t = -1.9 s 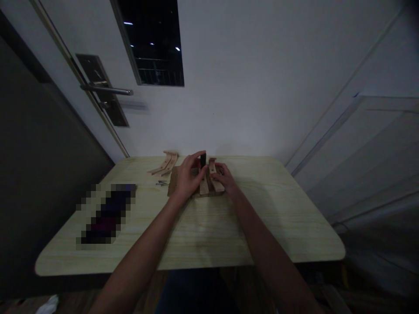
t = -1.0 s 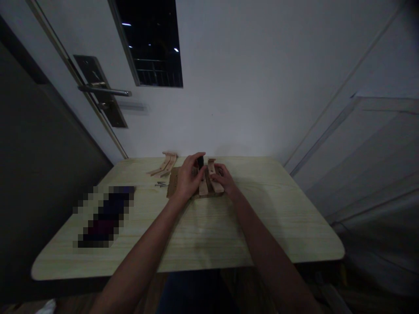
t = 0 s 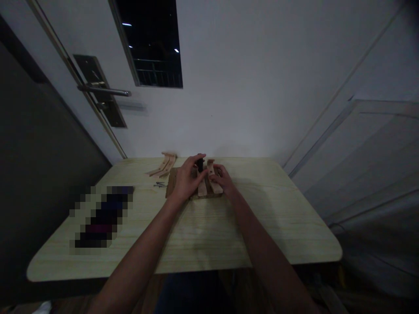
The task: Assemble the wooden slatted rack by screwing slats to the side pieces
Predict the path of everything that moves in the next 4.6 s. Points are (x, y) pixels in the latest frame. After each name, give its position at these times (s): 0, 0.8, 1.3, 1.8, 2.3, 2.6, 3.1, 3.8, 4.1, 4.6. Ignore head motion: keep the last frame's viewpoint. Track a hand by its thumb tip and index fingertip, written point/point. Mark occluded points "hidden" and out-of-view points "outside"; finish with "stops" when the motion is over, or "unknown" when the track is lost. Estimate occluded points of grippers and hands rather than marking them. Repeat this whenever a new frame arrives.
left hand: (207, 170)/(206, 156) (205, 170)/(203, 154) (204, 169)/(202, 152) (204, 169)/(204, 155) (203, 169)/(201, 152) (202, 170)/(197, 153) (207, 172)/(205, 159) (204, 171)/(201, 156) (206, 171)/(204, 158) (205, 169)/(200, 156)

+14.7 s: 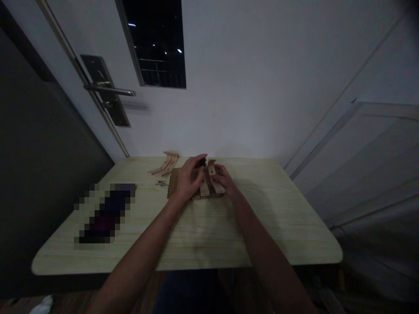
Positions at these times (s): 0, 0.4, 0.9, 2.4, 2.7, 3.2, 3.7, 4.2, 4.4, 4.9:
left hand: (203, 168)/(206, 157) (205, 167)/(202, 158) (204, 166)/(203, 156) (205, 167)/(206, 157) (207, 167)/(204, 157) (205, 167)/(206, 155) (206, 166)/(204, 158) (204, 166)/(198, 149) (202, 165)/(204, 155) (205, 166)/(203, 158)

